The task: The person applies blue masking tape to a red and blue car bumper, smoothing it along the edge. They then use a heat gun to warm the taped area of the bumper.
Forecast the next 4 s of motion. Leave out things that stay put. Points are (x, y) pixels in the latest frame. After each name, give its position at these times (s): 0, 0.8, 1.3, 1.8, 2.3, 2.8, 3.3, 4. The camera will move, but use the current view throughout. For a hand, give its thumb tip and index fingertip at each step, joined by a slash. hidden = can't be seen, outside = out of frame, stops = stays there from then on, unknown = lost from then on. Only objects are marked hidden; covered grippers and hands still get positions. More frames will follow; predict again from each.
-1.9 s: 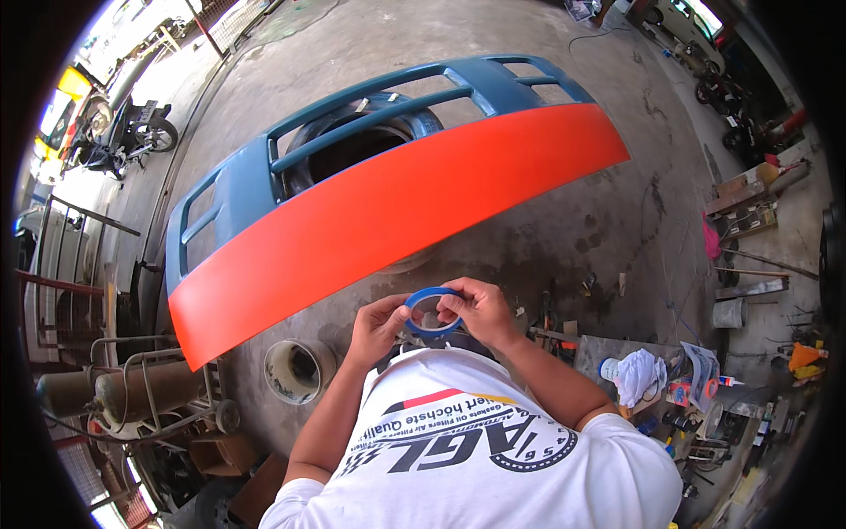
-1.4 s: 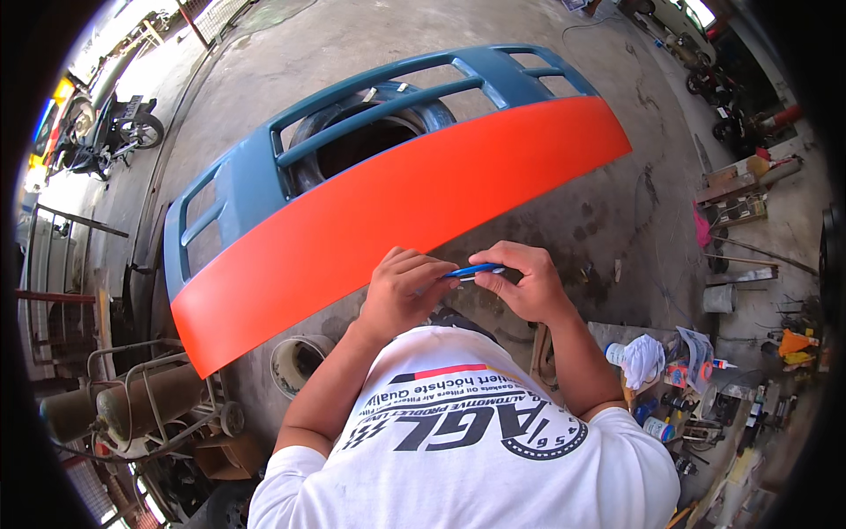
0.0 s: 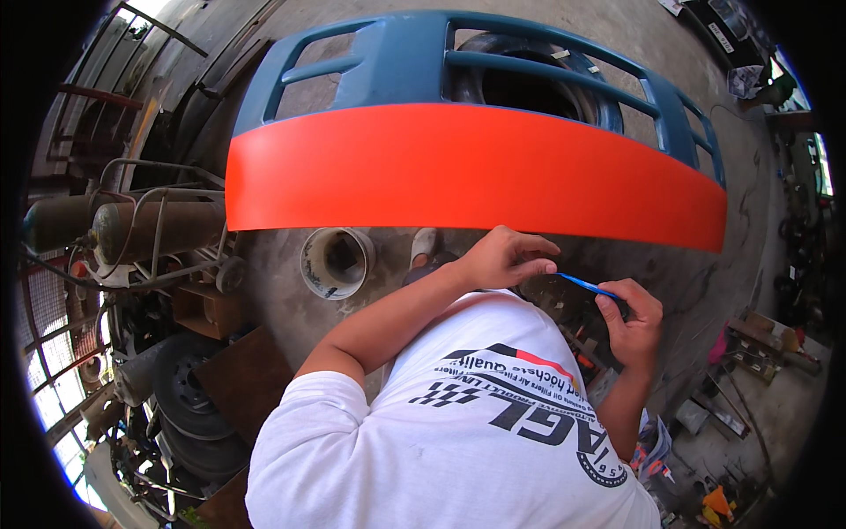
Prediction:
blue masking tape roll: (591, 287) (574, 297) (571, 298) (592, 305) (558, 302) (515, 249) (507, 235) (544, 246)
left hand: (545, 263)/(548, 248) (507, 251)/(512, 239) (439, 128)/(407, 107) (579, 263)/(576, 258) (530, 277)/(538, 267) (493, 249)/(494, 238) (477, 232)/(476, 228) (513, 243)/(515, 235)
right hand: (603, 296)/(606, 289) (583, 308)/(587, 300) (574, 306)/(579, 297) (591, 311)/(595, 304) (565, 303)/(566, 297) (522, 249)/(522, 242) (514, 243)/(516, 232) (550, 262)/(553, 253)

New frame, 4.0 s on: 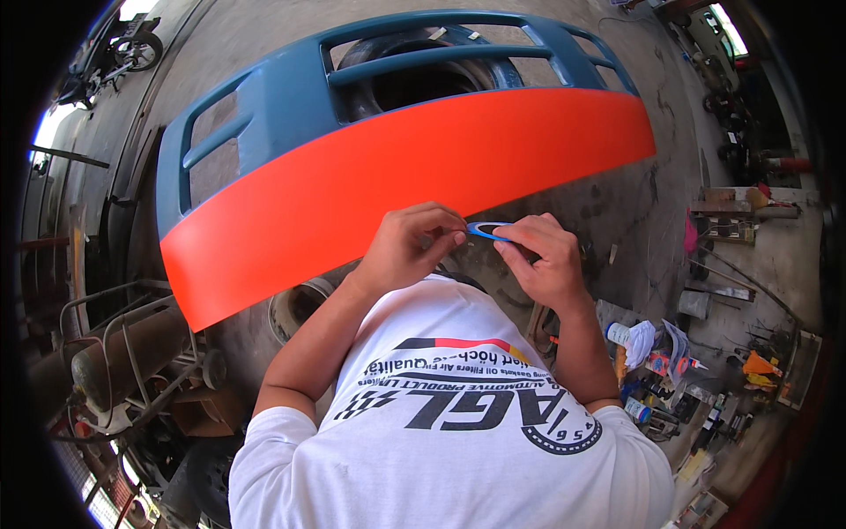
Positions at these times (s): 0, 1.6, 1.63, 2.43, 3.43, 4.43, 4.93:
blue masking tape roll: (492, 231) (626, 302) (629, 307) (682, 237) (697, 208) (678, 152) (660, 44)
left hand: (462, 240)/(460, 232) (560, 283)/(560, 280) (561, 282)/(561, 279) (510, 247)/(502, 244) (645, 200)/(638, 198) (647, 51)/(644, 51) (628, 44)/(628, 48)
right hand: (503, 244)/(503, 235) (625, 301)/(622, 296) (631, 304)/(628, 301) (689, 238)/(683, 242) (699, 206)/(698, 208) (678, 152)/(679, 155) (663, 46)/(663, 47)

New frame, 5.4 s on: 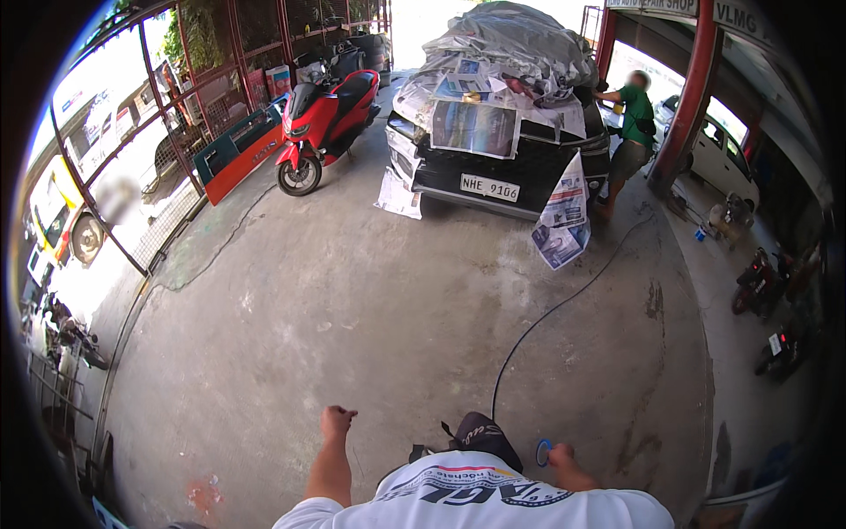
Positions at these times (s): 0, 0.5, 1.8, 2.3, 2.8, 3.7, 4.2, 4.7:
blue masking tape roll: (543, 452) (513, 313) hidden hidden hidden hidden hidden hidden
left hand: (355, 415)/(346, 419) (365, 334)/(361, 347) (461, 261)/(471, 269) (521, 326)/(521, 330) (500, 446)/(511, 439) outside unknown
right hand: (544, 452)/(548, 455) (516, 307)/(522, 308) (427, 234)/(428, 244) (508, 322)/(513, 325) (487, 450)/(488, 451) outside unknown

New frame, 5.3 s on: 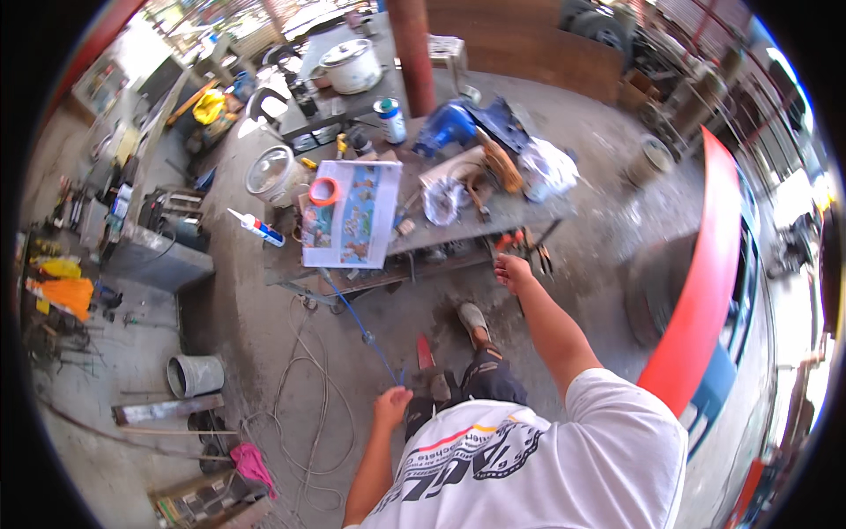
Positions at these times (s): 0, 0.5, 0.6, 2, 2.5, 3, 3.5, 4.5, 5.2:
orange corded heat gun: (500, 164) (500, 164) (500, 164) (397, 407) (542, 380) (500, 407) (627, 457) (548, 355) (587, 417)
left hand: (412, 393)/(403, 387) (426, 362)/(419, 362) (429, 358)/(424, 357) (400, 319)/(403, 336) (324, 284)/(340, 297) (243, 158)/(261, 168) (139, 202)/(152, 204) (54, 271)/(60, 258) (77, 304)/(81, 292)
right hand: (502, 252)/(501, 256) (496, 186)/(502, 193) (493, 188)/(498, 192) (400, 464)/(394, 418) (525, 433)/(531, 419) (561, 433)/(576, 378) (615, 440)/(628, 413) (583, 396)/(589, 381) (620, 424)/(624, 420)

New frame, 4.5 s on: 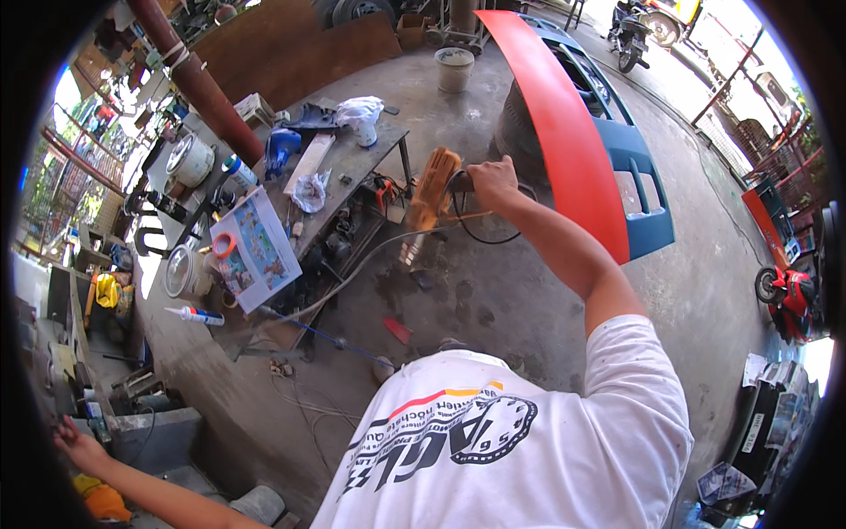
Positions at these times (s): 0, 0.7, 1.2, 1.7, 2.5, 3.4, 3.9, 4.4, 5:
orange corded heat gun: (431, 196) (514, 215) (487, 208) (492, 236) (502, 347) (412, 335) (407, 335) (412, 308) (424, 254)
right hand: (480, 193)/(474, 182) (539, 193)/(540, 189) (475, 231)/(467, 221) (506, 235)/(499, 222) (496, 367)/(506, 339) (413, 362)/(427, 341) (409, 358)/(421, 340) (409, 341)/(421, 320) (447, 283)/(435, 287)

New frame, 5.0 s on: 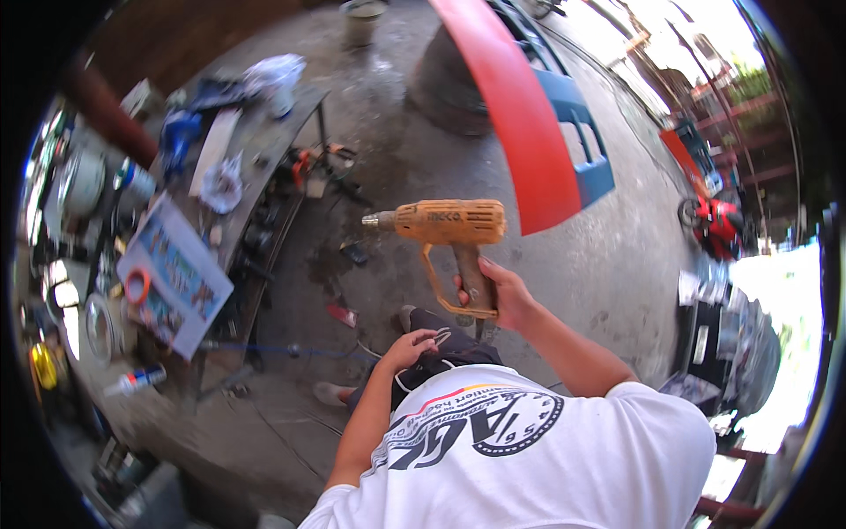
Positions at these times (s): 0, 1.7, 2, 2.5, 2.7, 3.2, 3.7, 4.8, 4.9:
orange corded heat gun: (447, 224) (505, 100) (514, 90) (491, 61) (480, 50) (487, 36) (498, 36) (533, 71) (536, 75)
left hand: (433, 343)/(437, 336) (489, 122)/(490, 120) (503, 107)/(501, 104) (477, 80)/(477, 77) (469, 73)/(468, 68) (483, 59)/(480, 58) (495, 60)/(492, 57) (521, 89)/(522, 86) (524, 94)/(525, 90)
right hand: (483, 256)/(464, 262) (558, 147)/(549, 149) (561, 130)/(552, 135) (547, 109)/(537, 113) (544, 103)/(534, 109) (546, 120)/(536, 123) (515, 158)/(507, 164) (560, 168)/(552, 171) (565, 168)/(557, 171)

